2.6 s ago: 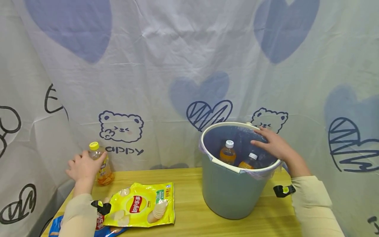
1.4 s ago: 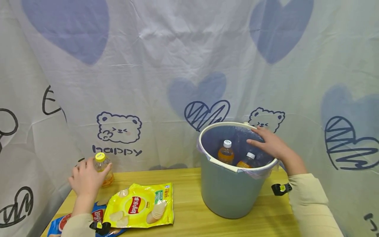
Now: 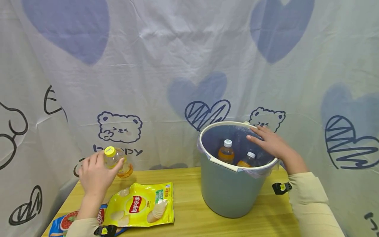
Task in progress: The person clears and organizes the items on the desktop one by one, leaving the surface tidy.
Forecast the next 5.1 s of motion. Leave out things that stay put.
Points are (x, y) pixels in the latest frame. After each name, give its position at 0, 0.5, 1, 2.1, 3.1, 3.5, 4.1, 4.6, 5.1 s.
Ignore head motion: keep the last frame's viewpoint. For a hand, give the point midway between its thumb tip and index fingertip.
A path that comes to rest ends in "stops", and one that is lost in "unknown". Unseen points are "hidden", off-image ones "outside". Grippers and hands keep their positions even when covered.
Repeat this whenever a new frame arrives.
yellow-capped iced tea bottle: (118, 163) (129, 158) (143, 151) (164, 133) (195, 135) (211, 143) (223, 141) stops
left hand: (116, 155) (126, 150) (140, 143) (155, 130) (181, 133) (193, 138) (196, 143) (185, 151) (170, 160)

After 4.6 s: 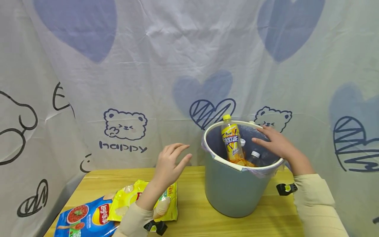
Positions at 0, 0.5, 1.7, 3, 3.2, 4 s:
left hand: (189, 150) (174, 158) (132, 173) (126, 190) (126, 189) (131, 177)

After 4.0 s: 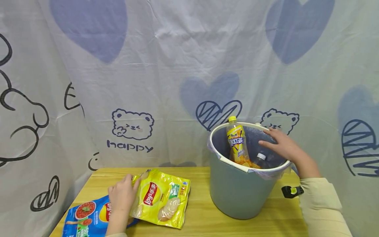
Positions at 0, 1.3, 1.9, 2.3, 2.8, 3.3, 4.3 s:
yellow Lay's chip bag: (158, 197) (165, 174) (168, 151) (173, 134) (188, 115) (208, 118) (239, 144)
left hand: (138, 176) (147, 161) (144, 138) (145, 121) (158, 103) (179, 105) (210, 117)

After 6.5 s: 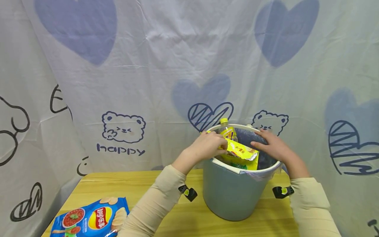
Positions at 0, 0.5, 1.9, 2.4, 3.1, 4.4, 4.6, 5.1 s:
yellow Lay's chip bag: (238, 153) (238, 154) (236, 153) (234, 149) (234, 145) stops
left hand: (223, 152) (225, 150) (218, 139) (219, 135) (212, 137) (173, 162) (166, 169) (145, 182)
right hand: (248, 136) (248, 136) (249, 134) (250, 133) (255, 129) (249, 135) stops

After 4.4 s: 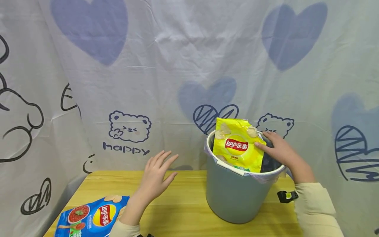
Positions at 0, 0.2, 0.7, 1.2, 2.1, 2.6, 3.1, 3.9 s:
blue Lay's chip bag: (94, 217) (94, 217) (94, 217) (94, 217) (94, 217) (97, 217) (96, 215) (103, 207)
left hand: (177, 162) (170, 169) (149, 181) (127, 191) (114, 216) (124, 221) (122, 218) (124, 199)

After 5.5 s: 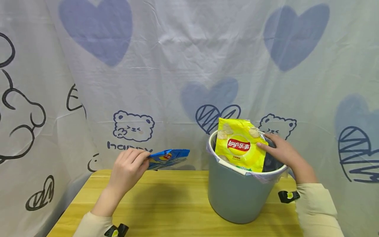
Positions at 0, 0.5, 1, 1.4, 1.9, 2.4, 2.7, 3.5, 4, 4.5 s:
blue Lay's chip bag: (162, 159) (169, 146) (171, 128) (179, 112) (198, 104) (217, 121) (228, 132) (236, 144) (236, 146) (238, 148)
left hand: (150, 154) (153, 140) (153, 124) (155, 111) (169, 102) (189, 109) (200, 115) (209, 130) (210, 135) (211, 139)

